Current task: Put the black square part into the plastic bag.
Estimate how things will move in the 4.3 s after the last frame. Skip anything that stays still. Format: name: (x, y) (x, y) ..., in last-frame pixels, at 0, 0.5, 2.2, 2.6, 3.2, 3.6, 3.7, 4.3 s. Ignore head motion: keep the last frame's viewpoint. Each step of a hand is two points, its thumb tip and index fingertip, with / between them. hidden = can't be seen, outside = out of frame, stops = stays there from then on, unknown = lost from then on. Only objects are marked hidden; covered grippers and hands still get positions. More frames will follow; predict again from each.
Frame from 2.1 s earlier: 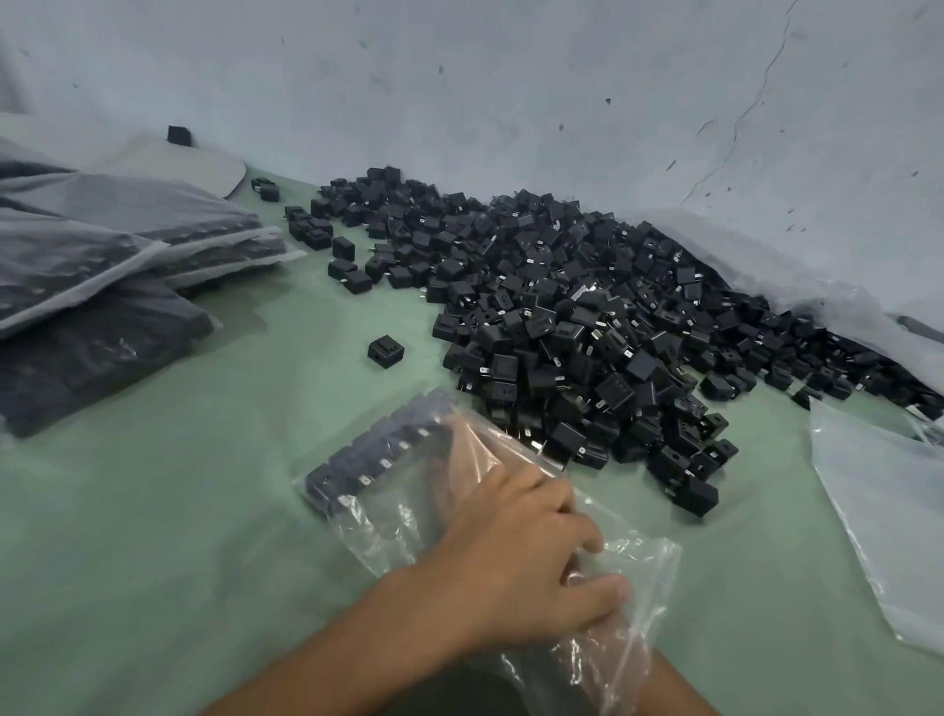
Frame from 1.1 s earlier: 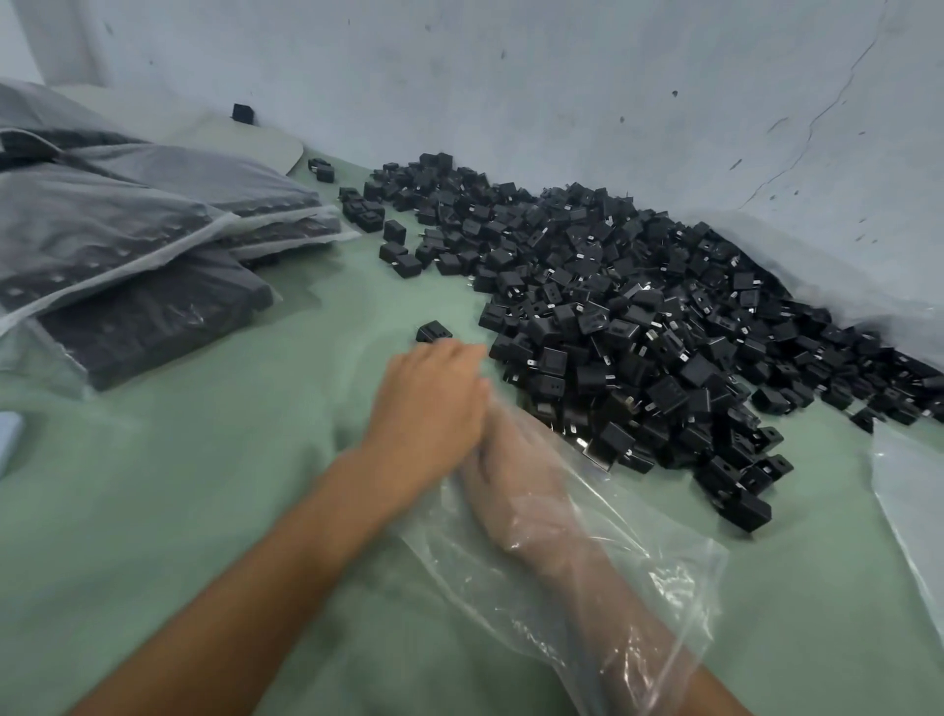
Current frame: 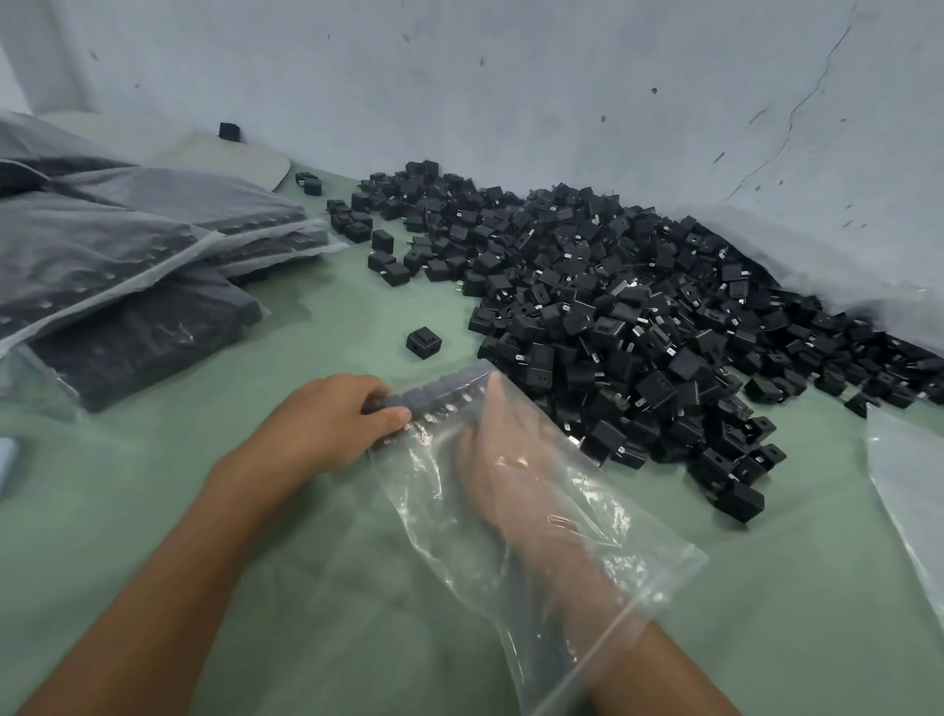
clear plastic zip bag: (516, 517) (517, 508) (504, 479) (515, 478) (530, 529) (524, 520) (520, 521) (507, 519)
black square plug part: hidden hidden hidden hidden (412, 471) (399, 455) (397, 455) (390, 451)
left hand: (405, 406)/(390, 409) (410, 396)/(396, 412) (640, 581)/(672, 544) (640, 582)/(685, 537) (432, 358)/(446, 353) (410, 421)/(393, 381) stops
right hand: (453, 411)/(469, 382) (604, 642)/(541, 613) (587, 572)/(571, 536) unknown

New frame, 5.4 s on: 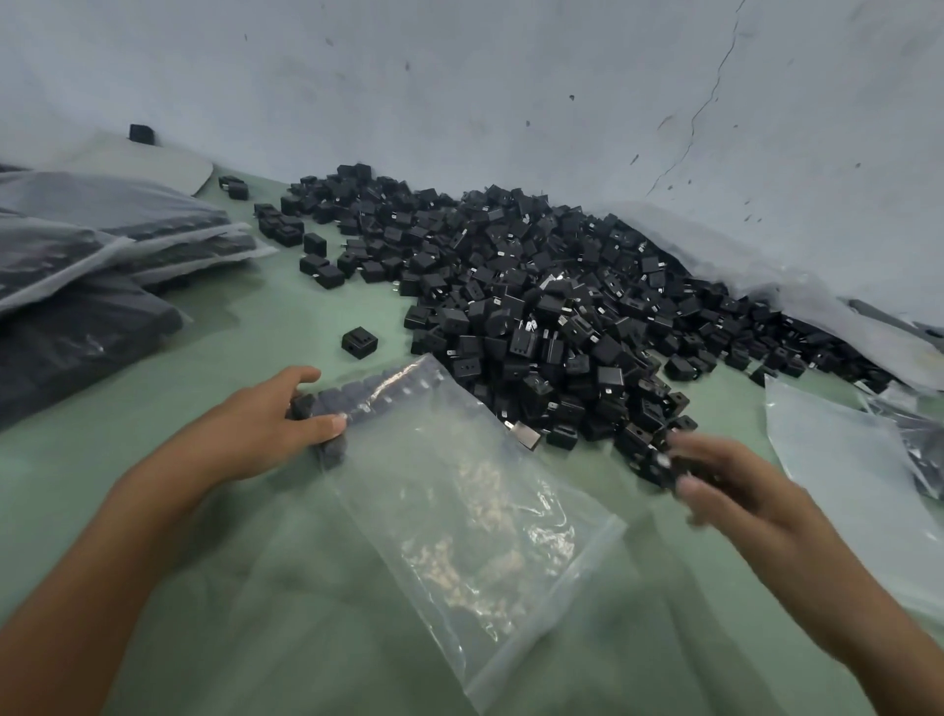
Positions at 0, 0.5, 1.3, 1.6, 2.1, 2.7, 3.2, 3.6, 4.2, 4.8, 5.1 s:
black square plug part: (693, 472) (550, 600) (392, 451) (372, 436) (357, 444) (366, 453) hidden hidden hidden hidden hidden
black square plug part: hidden hidden hidden hidden hidden hidden hidden hidden hidden (573, 434) (643, 434)
left hand: (344, 418)/(319, 371) (345, 419)/(320, 372) (346, 418)/(324, 373) (346, 417)/(333, 372) (345, 418)/(331, 379) (351, 426)/(342, 406) (363, 417)/(342, 408) (366, 424)/(337, 393) (364, 419)/(335, 378) stops
right hand: (687, 491)/(664, 454) (538, 611)/(529, 565) (392, 457)/(368, 451) (367, 449)/(356, 429) (354, 446)/(330, 436) (348, 465)/(351, 466) (356, 455)/(354, 453) (361, 465)/(359, 452) (646, 484)/(625, 491) (576, 421)/(562, 412) (653, 428)/(621, 418)

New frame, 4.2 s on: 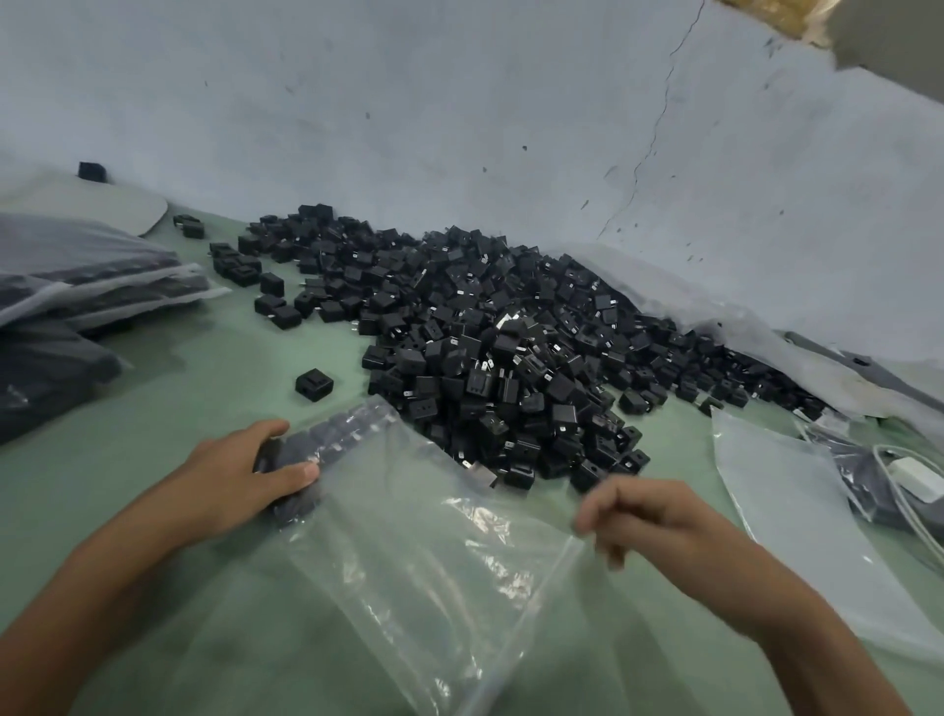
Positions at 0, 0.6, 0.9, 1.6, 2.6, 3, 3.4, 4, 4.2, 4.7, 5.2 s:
black square plug part: hidden (527, 472) (593, 470) (422, 533) (351, 494) (342, 495) hidden hidden hidden hidden hidden
black square plug part: hidden hidden (527, 475) (527, 475) (527, 475) (527, 475) (527, 475) (527, 475) (527, 475) (532, 475) (631, 601)
left hand: (315, 465)/(286, 422) (316, 462)/(286, 419) (316, 462)/(286, 418) (317, 461)/(286, 419) (317, 462)/(298, 427) (316, 461)/(306, 428) (324, 439)/(303, 439) (330, 451)/(296, 422) stops
right hand: (594, 522)/(574, 531) (530, 459)/(517, 450) (602, 464)/(572, 455) (433, 515)/(414, 497) (337, 490)/(311, 482) (342, 473)/(334, 474) (321, 486)/(313, 482) (397, 598)/(369, 587) (608, 609)/(575, 619) (532, 481)/(531, 467) (638, 602)/(611, 583)

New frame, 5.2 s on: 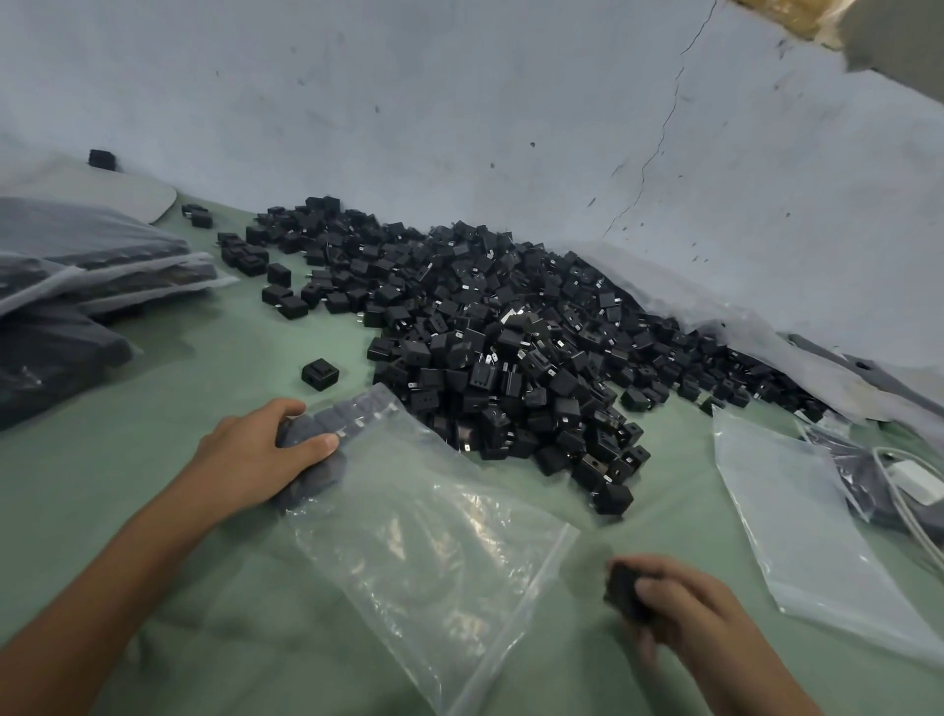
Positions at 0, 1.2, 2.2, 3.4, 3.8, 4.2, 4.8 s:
black square plug part: (628, 592) (361, 458) (355, 462) hidden hidden hidden hidden
black square plug part: (612, 499) (612, 499) (612, 499) (612, 499) (612, 500) (621, 518) (547, 624)
left hand: (335, 435)/(304, 409) (333, 440)/(314, 395) (328, 437)/(352, 429) stops
right hand: (635, 594)/(609, 574) (355, 465)/(339, 458) (358, 472)/(341, 447) (438, 651)/(448, 608) (629, 506)/(613, 492) (605, 522)/(613, 515) (537, 597)/(516, 600)

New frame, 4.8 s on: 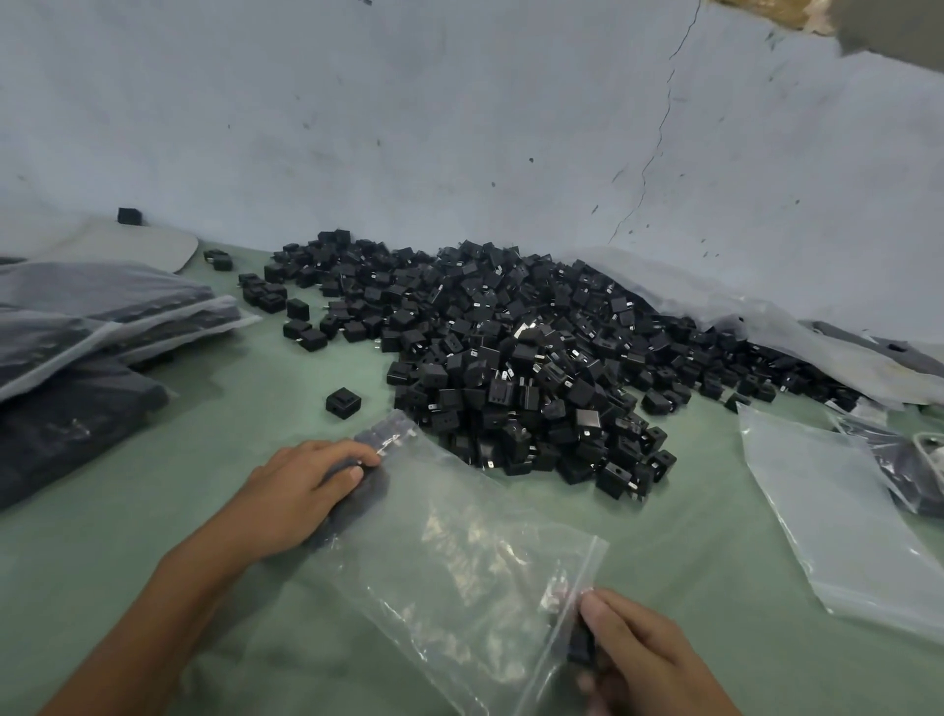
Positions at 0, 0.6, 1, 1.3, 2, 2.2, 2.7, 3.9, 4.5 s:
clear plastic zip bag: (450, 558) (455, 556) (459, 551) (462, 552) (458, 570) (460, 570) (456, 576) stops
black square plug part: (583, 638) (464, 550) (426, 505) (415, 480) (395, 480) (392, 477) (389, 486) hidden hidden
black square plug part: hidden hidden hidden hidden hidden hidden hidden (548, 446) (631, 475)
left hand: (357, 465)/(381, 457) (357, 465)/(379, 455) (358, 464)/(380, 454) (358, 463)/(378, 453) (358, 467)/(357, 424) (368, 453)/(365, 426) (381, 446)/(354, 447) (383, 445)/(356, 432) (381, 445)/(353, 443)
right hand: (571, 611)/(550, 615) (486, 573)/(479, 521) (418, 504)/(423, 475) (409, 478)/(395, 472) (382, 498)/(372, 468) (388, 495)/(382, 454) (391, 504)/(382, 457) (519, 445)/(529, 423) (641, 479)/(629, 445)

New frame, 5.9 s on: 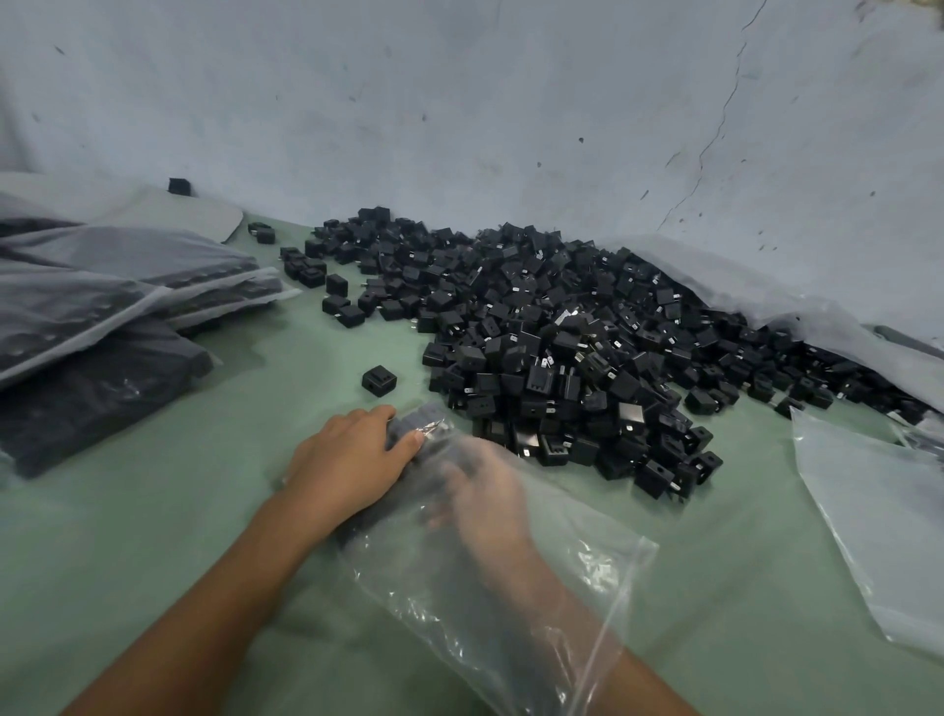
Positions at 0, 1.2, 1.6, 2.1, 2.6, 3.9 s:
black square plug part: hidden hidden hidden hidden (641, 431) (599, 582)
left hand: (419, 427)/(392, 422) (417, 425)/(431, 433) stops
right hand: (449, 473)/(432, 457) (435, 459)/(433, 453) (453, 536)/(431, 489) (686, 491)/(658, 491) (628, 439)/(619, 401) (601, 576)/(577, 552)

